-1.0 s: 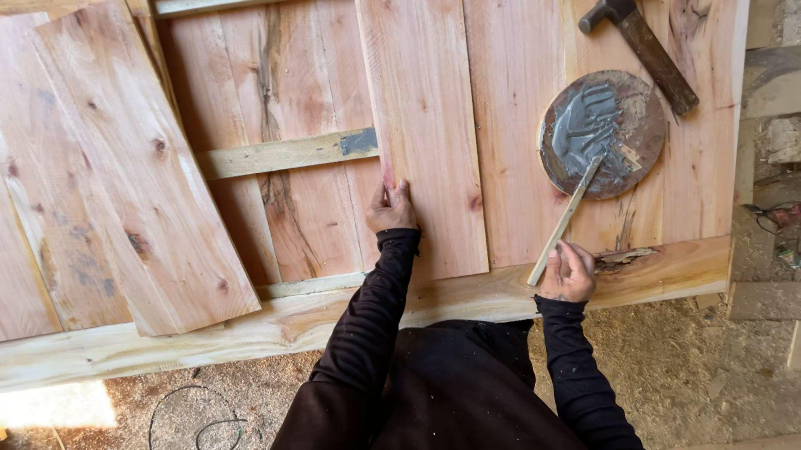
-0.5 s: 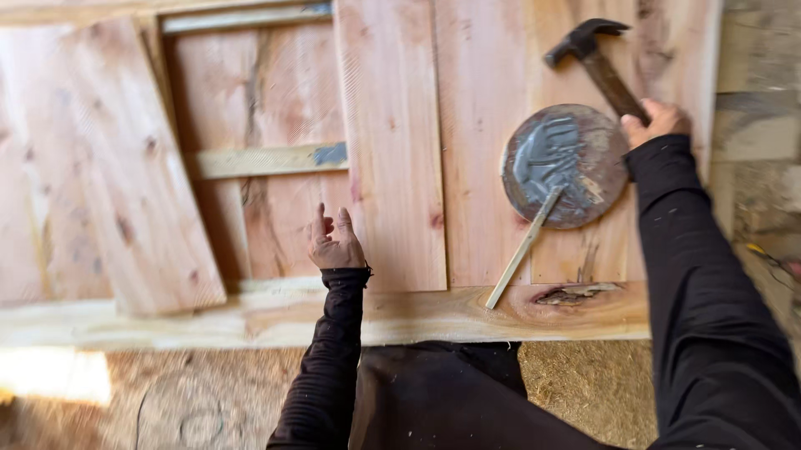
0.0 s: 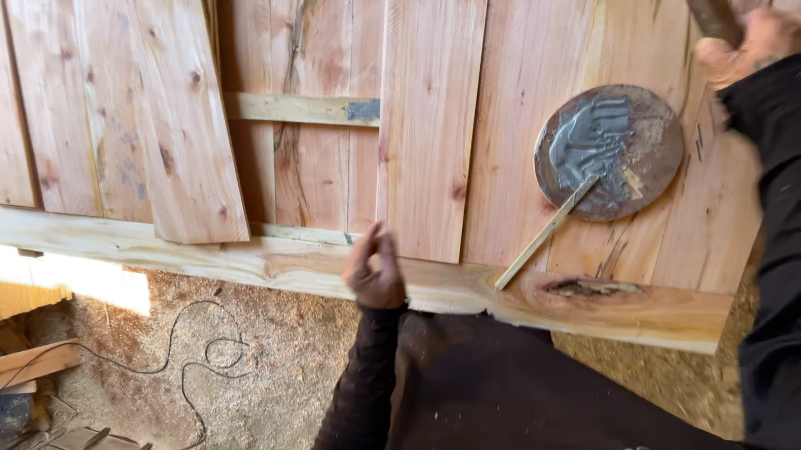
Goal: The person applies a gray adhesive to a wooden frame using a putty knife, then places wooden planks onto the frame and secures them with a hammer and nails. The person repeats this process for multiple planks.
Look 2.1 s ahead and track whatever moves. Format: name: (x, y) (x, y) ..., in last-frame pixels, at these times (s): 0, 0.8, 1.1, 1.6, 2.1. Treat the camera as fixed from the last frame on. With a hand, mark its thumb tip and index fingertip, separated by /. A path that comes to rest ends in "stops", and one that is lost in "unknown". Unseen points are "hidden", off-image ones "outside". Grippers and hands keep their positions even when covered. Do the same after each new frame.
claw hammer with wooden handle: (715, 18) (408, 297) (404, 290) (427, 288) (422, 289)
left hand: (389, 235)/(381, 220) (399, 319)/(388, 301) (399, 313)/(388, 306) (413, 312)/(403, 300) (404, 312)/(396, 301)
right hand: (685, 48)/(714, 40) (457, 218)/(499, 155) stops

